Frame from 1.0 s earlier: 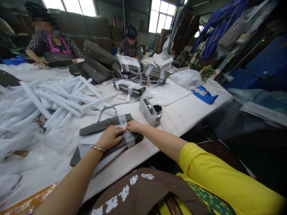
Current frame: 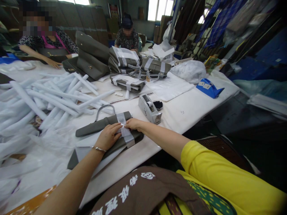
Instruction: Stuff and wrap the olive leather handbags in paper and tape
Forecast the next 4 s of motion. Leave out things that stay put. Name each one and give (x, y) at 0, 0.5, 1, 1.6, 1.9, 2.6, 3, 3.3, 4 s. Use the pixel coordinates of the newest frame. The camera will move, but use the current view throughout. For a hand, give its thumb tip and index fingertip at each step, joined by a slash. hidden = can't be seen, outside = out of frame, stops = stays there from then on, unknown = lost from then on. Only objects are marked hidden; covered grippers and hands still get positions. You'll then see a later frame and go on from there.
left hand: (121, 133)/(123, 126) (121, 133)/(125, 126) (122, 131)/(123, 131) (122, 131)/(123, 131) (121, 132)/(124, 126) (119, 127)/(119, 128) stops
right hand: (125, 128)/(126, 129) (125, 128)/(126, 129) (125, 128)/(127, 129) (124, 129)/(126, 130) (124, 129)/(125, 130) (124, 129)/(125, 131) (123, 130)/(125, 130) (125, 131)/(124, 130) (127, 134)/(124, 134)

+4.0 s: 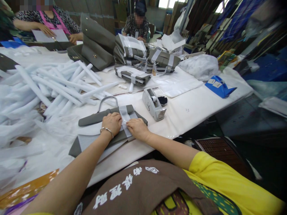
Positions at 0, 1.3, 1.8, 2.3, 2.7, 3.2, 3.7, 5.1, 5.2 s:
left hand: (121, 120)/(121, 120) (121, 120)/(122, 120) (121, 120)/(121, 120) (126, 134)/(128, 125) (125, 136)/(127, 129) (124, 137)/(128, 131) (126, 139)/(128, 131) stops
right hand: (128, 127)/(126, 127) (129, 130)/(126, 132) (128, 131)/(126, 132) (129, 131)/(126, 130) (130, 131)/(126, 131) (132, 131)/(129, 130) (134, 138)/(133, 133) (166, 115)/(168, 115) (165, 117)/(167, 117)

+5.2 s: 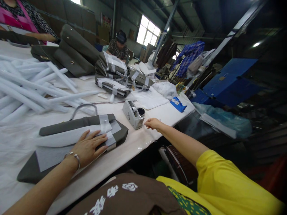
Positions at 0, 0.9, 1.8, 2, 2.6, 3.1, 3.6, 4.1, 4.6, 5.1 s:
piece of clear tape: (143, 125) (107, 139) (107, 140) (107, 140) (109, 139) stops
right hand: (144, 125)/(146, 125) (109, 146)/(108, 140) (109, 143)/(106, 139) (108, 143)/(108, 138) (109, 138)/(111, 135) (107, 136)/(112, 135) (107, 131)/(111, 132) (109, 140)/(105, 136) (112, 145)/(108, 143) (133, 133)/(131, 131)

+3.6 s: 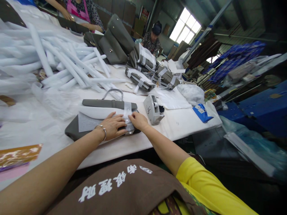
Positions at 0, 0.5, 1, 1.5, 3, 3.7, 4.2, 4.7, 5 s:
piece of clear tape: hidden hidden hidden hidden (164, 116) (144, 129) (129, 125) stops
right hand: (129, 116)/(132, 119) (129, 124)/(127, 120) (132, 130)/(129, 127) (153, 125)/(151, 123) (164, 116)/(166, 117) (145, 131)/(145, 128) (130, 127)/(132, 125) stops

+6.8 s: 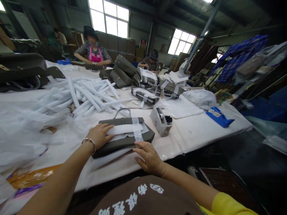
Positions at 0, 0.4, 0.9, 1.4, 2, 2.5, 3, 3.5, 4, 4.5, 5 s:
white tissue paper strip: hidden hidden hidden hidden (69, 128) (57, 124) (91, 148) (118, 164) (130, 159) (124, 166) (117, 170)
left hand: (114, 134)/(114, 126) (116, 136)/(116, 131) (110, 135)/(109, 130) (78, 162)/(78, 159) (83, 133)/(76, 128) (65, 131)/(50, 126) (101, 173)/(103, 161) (106, 175)/(105, 163) (89, 153)/(88, 142) (69, 147)/(69, 145) (92, 136)/(92, 139)
right hand: (137, 160)/(134, 151) (138, 157)/(134, 150) (130, 160)/(123, 149) (116, 153)/(111, 144) (116, 150)/(115, 146) (113, 157)/(112, 142) (103, 167)/(103, 148) (142, 149)/(140, 157) (169, 138)/(170, 139) (163, 146)/(164, 144) (158, 156)/(157, 160)

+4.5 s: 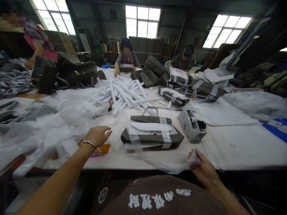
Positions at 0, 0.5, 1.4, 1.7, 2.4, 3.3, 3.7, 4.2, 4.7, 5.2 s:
olive leather handbag with white paper padding: (152, 132) (152, 132) (152, 132) (152, 132) (152, 132) (150, 131) (151, 123) (150, 137) stops
white tissue paper strip: (165, 132) (165, 132) (165, 132) (165, 132) (165, 132) (165, 132) (170, 124) (168, 132) (168, 130) (169, 132)
white tissue paper strip: (152, 159) (145, 161) (134, 152) (134, 153) (118, 166) (130, 153) (139, 149) (134, 130) (130, 114) (143, 122)
left hand: (111, 132)/(110, 130) (125, 126)/(125, 129) (96, 126)/(95, 126) (102, 130)/(101, 131) (114, 143)/(113, 144) (116, 133)/(116, 133) (121, 124)/(120, 123) unknown
right hand: (194, 151)/(194, 150) (188, 161)/(186, 164) (185, 189)/(190, 194) unknown

